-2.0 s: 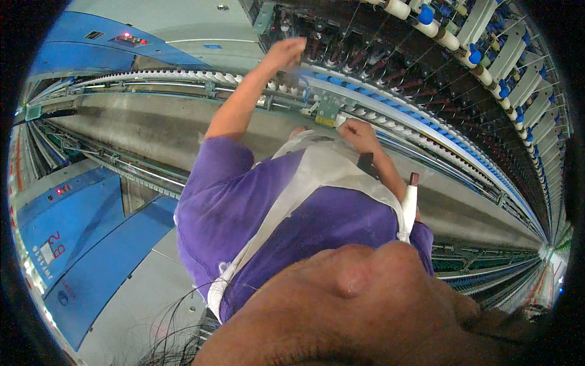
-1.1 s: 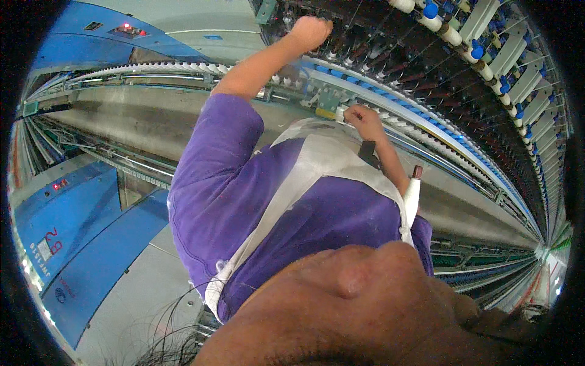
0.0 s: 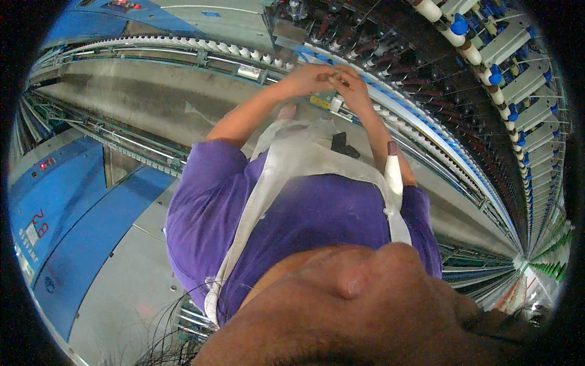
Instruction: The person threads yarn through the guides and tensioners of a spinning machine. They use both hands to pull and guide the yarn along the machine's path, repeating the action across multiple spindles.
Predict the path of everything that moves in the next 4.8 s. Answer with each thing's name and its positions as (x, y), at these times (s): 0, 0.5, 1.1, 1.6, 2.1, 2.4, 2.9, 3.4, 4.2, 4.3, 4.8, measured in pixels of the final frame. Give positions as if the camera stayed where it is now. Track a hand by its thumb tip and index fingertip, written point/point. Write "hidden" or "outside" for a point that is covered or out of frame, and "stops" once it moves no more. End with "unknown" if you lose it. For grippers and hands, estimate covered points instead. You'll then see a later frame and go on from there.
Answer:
white yarn strand: (333, 79) (348, 71) (351, 68) (342, 52) (343, 63) (349, 69) (337, 53) (342, 87) (364, 41) (365, 36) (352, 62)
left hand: (331, 86)/(333, 79) (320, 57)/(319, 56) (306, 36)/(307, 39) (316, 14)/(315, 17) (319, 36)/(319, 38) (319, 40)/(318, 38) (322, 61)/(312, 38) (342, 96)/(354, 77) outside/(338, 2) outside (341, 44)/(343, 47)
right hand: (332, 79)/(335, 80) (376, 86)/(375, 93) (392, 88)/(388, 91) (362, 82)/(365, 89) (365, 82)/(367, 88) (379, 92)/(380, 98) (351, 57)/(357, 62) (309, 57)/(312, 51) outside outside outside

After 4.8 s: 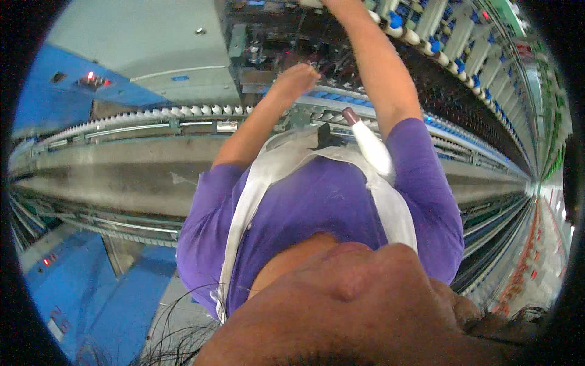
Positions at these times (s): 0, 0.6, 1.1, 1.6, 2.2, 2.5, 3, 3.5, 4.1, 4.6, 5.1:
white yarn strand: (325, 82) (323, 91) (322, 98) (299, 69) hidden hidden hidden (403, 169) (306, 117) (291, 132) (285, 94)
left hand: (311, 70)/(313, 73) (295, 32)/(288, 28) (317, 134)/(322, 128) (305, 100)/(304, 91) outside outside (437, 53)/(438, 41) (410, 196)/(413, 191) (287, 109)/(293, 112) (303, 124)/(308, 122) (277, 102)/(273, 81)
right hand: outside (346, 100)/(346, 99) (300, 71)/(300, 75) (293, 59)/(292, 62) (304, 125)/(305, 124) (327, 130)/(327, 125) (322, 124)/(322, 120) (296, 148)/(291, 139) (319, 127)/(314, 115) (291, 147)/(291, 148) (297, 106)/(297, 103)

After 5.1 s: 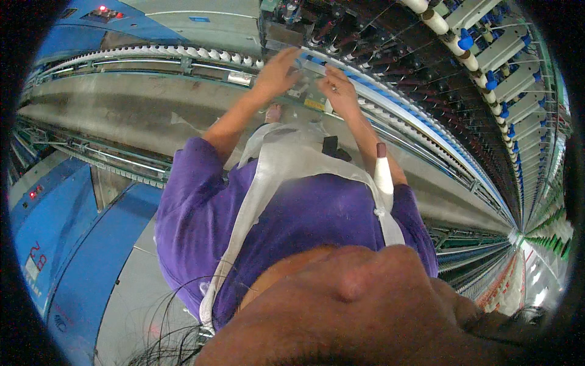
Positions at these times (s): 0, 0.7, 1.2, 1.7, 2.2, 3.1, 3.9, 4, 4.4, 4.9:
white yarn strand: (313, 66) (340, 64) (345, 75) (340, 68) (349, 72) (346, 97) (370, 56) (374, 50) (366, 63) (362, 51)
left hand: (300, 72)/(303, 49) (319, 57)/(316, 55) (314, 62)/(313, 62) (300, 43)/(297, 43) (313, 42)/(309, 40) (334, 109)/(332, 103) (350, 13)/(353, 18) outside/(353, 2) (350, 25)/(349, 27) (353, 12)/(350, 6)
right hand: (321, 83)/(322, 79) (361, 78)/(360, 81) (375, 90)/(373, 95) (374, 83)/(371, 87) (384, 93)/(382, 99) (297, 68)/(296, 60) outside outside outside outside

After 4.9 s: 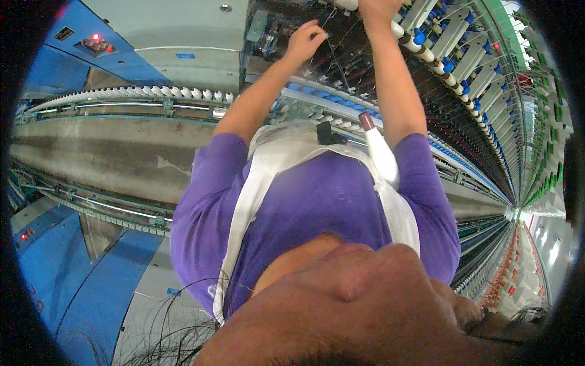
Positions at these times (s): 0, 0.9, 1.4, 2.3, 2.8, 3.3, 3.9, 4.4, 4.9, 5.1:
white yarn strand: (338, 66) (342, 70) (338, 66) (387, 176) hidden hidden hidden hidden (442, 152) (436, 148)
left hand: (325, 35)/(321, 30) (317, 35)/(320, 38) (314, 68)/(317, 71) (371, 149)/(367, 152) (397, 163)/(395, 166) (415, 160)/(413, 155) (488, 66)/(486, 59) (488, 115)/(488, 108) (441, 154)/(438, 154) (429, 146)/(428, 146)
right hand: outside outside (341, 4)/outside (420, 126)/(419, 120) (390, 201)/(402, 187) (417, 184)/(415, 185) (431, 168)/(429, 168) (447, 162)/(444, 161) (445, 152)/(442, 152) (444, 152)/(440, 151)

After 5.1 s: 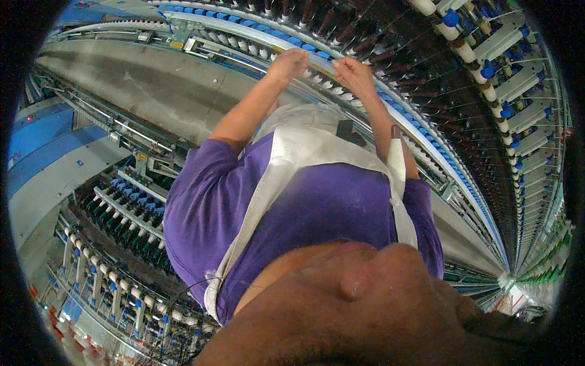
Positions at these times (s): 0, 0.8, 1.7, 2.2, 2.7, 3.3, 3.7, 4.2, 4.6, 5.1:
white yarn strand: (321, 59) (304, 62) (303, 48) (314, 48) (315, 49) (323, 52) (331, 57) (333, 67) (339, 59) (343, 64)
left hand: (302, 51)/(306, 54) (293, 40)/(295, 43) (273, 70)/(268, 68) (256, 57)/(269, 56) (234, 87)/(234, 82) (304, 42)/(308, 47) (307, 40)/(307, 40) (322, 66)/(319, 69) (319, 50)/(317, 48) (315, 47)/(313, 45)
right hand: (334, 64)/(334, 67) (309, 80)/(313, 79) (300, 48)/(299, 51) (311, 47)/(313, 46) (315, 48)/(317, 48) (336, 55)/(335, 59) (350, 68)/(351, 70) (342, 66)/(342, 70) (358, 69)/(359, 73) (370, 81)/(371, 88)

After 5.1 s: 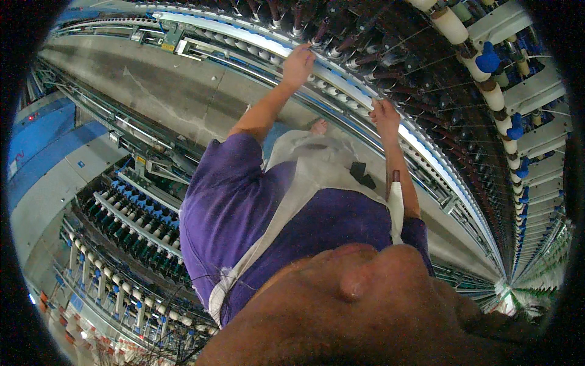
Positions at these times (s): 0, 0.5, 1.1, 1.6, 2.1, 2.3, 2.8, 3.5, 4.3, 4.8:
white yarn strand: (344, 78) (347, 75) (350, 80) (349, 83) (354, 77) (359, 78) (354, 79) (348, 73) (306, 72) (310, 113)
left hand: (313, 56)/(310, 54) (308, 40)/(308, 41) (317, 53)/(315, 51) (312, 53)/(309, 52) (308, 31)/(313, 32) (314, 35)/(319, 32) (316, 63)/(310, 41) (315, 65)/(312, 39) (300, 98)/(302, 94) (251, 120)/(258, 119)
right hand: (373, 100)/(374, 107) (384, 102)/(383, 108) (379, 110)/(380, 116) (382, 110)/(383, 118) (389, 108)/(390, 116) (396, 114)/(397, 120) (392, 111)/(393, 119) (374, 102)/(378, 109) (286, 62)/(291, 58) (277, 78)/(274, 69)

